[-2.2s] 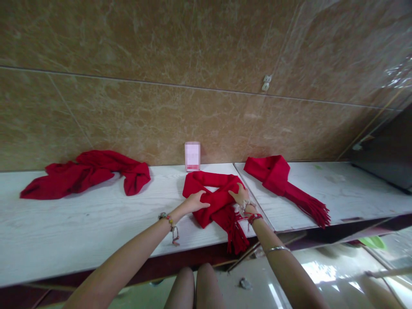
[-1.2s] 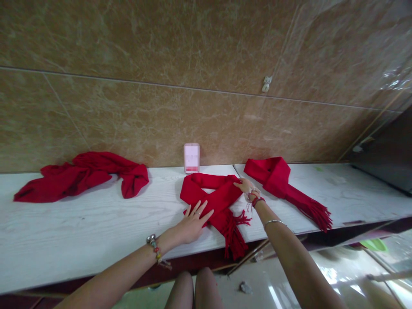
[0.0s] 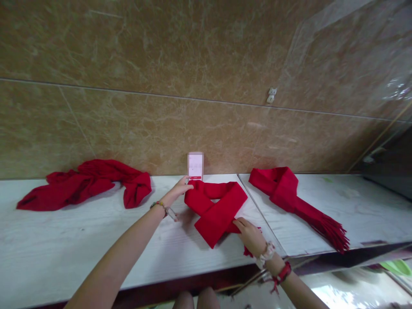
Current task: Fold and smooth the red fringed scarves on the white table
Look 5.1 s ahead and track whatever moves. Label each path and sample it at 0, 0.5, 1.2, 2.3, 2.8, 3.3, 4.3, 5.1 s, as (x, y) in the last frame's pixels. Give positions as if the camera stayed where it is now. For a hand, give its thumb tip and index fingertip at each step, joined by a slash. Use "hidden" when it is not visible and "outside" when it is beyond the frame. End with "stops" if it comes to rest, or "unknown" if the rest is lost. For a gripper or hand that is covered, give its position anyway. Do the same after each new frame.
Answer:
red fringed scarf: (220, 213) (234, 210) (228, 218) (234, 218) (231, 220) (228, 218) (226, 221) (227, 222)
left hand: (196, 187)/(196, 184) (193, 198)/(192, 198) (184, 214)/(191, 207) (191, 214)/(193, 214) (182, 225)/(192, 209) (183, 217)/(190, 199) (176, 240)/(191, 211) (168, 242)/(184, 217)
right hand: (242, 231)/(230, 223) (267, 227)/(250, 216) (261, 241)/(243, 228) (268, 224)/(252, 214) (265, 225)/(248, 215) (262, 222)/(245, 213) (187, 239)/(182, 236) (193, 251)/(181, 247)

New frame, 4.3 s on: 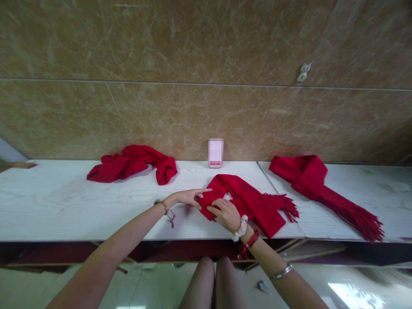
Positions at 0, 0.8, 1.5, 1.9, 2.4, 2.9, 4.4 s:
red fringed scarf: (246, 201) (246, 202) (244, 202) (238, 207) (235, 195) (232, 194) (224, 196)
left hand: (201, 212)/(213, 191) (195, 213)/(207, 195) (204, 214)/(209, 202) (209, 204)/(211, 190) (221, 205)/(224, 191) (224, 202)/(221, 191) (214, 203)/(222, 199)
right hand: (210, 212)/(206, 210) (216, 222)/(206, 218) (224, 229)/(216, 212) (245, 203)/(244, 192) (256, 198)/(249, 189) (247, 202)/(245, 193) unknown

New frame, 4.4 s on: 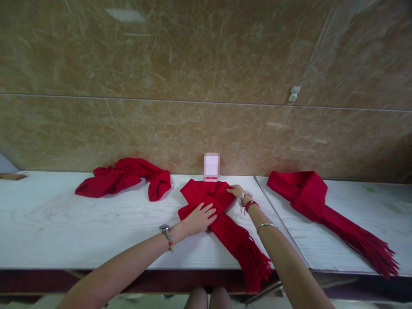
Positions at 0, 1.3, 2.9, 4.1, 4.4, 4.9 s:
left hand: (207, 223)/(217, 219) (202, 218)/(209, 206) unknown

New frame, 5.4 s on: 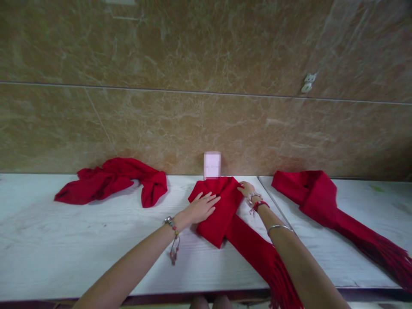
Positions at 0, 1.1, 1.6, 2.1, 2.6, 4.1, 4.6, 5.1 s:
red fringed scarf: (222, 215) (224, 213) (225, 213) (223, 215) (232, 219) (312, 201) (312, 194) (313, 196)
left hand: (214, 209)/(220, 200) (203, 209)/(205, 197) (200, 213)/(201, 198) (198, 196)/(199, 194) (205, 193)/(206, 190) (280, 175)/(275, 169) (281, 182)/(274, 173) (282, 184)/(275, 175)
right hand: (237, 188)/(235, 186) (240, 245)/(229, 232) (246, 261)/(236, 241) unknown

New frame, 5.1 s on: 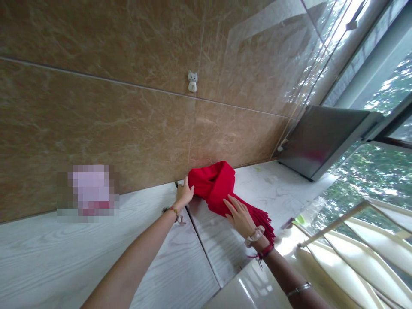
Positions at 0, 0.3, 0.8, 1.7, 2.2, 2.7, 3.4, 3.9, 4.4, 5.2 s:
red fringed scarf: (220, 189) (221, 191) (222, 192) (211, 197) stops
red fringed scarf: outside outside outside outside outside outside outside outside (70, 264) (100, 243)
left hand: (193, 186)/(188, 178) (212, 205)/(212, 191) (212, 209)/(213, 193) outside outside outside outside outside outside outside
right hand: (230, 212)/(224, 202) (246, 210)/(236, 203) (264, 214)/(253, 208) (101, 249)/(95, 235) (41, 262)/(39, 253) outside outside (0, 253)/outside (180, 217)/(179, 216) (107, 246)/(87, 238)

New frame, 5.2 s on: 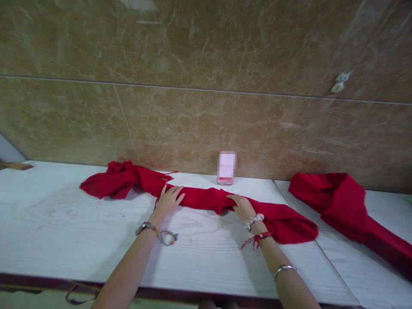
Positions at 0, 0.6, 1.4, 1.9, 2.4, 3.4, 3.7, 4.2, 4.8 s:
red fringed scarf: (232, 203) (232, 201) (231, 199) (237, 202) (251, 194) (250, 206) stops
left hand: (182, 194)/(184, 188) (194, 208)/(195, 191) (196, 200)/(200, 194) (220, 205)/(220, 199) (196, 194)/(198, 185) (202, 197)/(208, 188) (209, 211)/(214, 198) (197, 199)/(206, 189) (219, 212)/(219, 210)
right hand: (236, 207)/(224, 196) (221, 205)/(215, 203) (224, 208)/(218, 193) (229, 200)/(225, 197) unknown

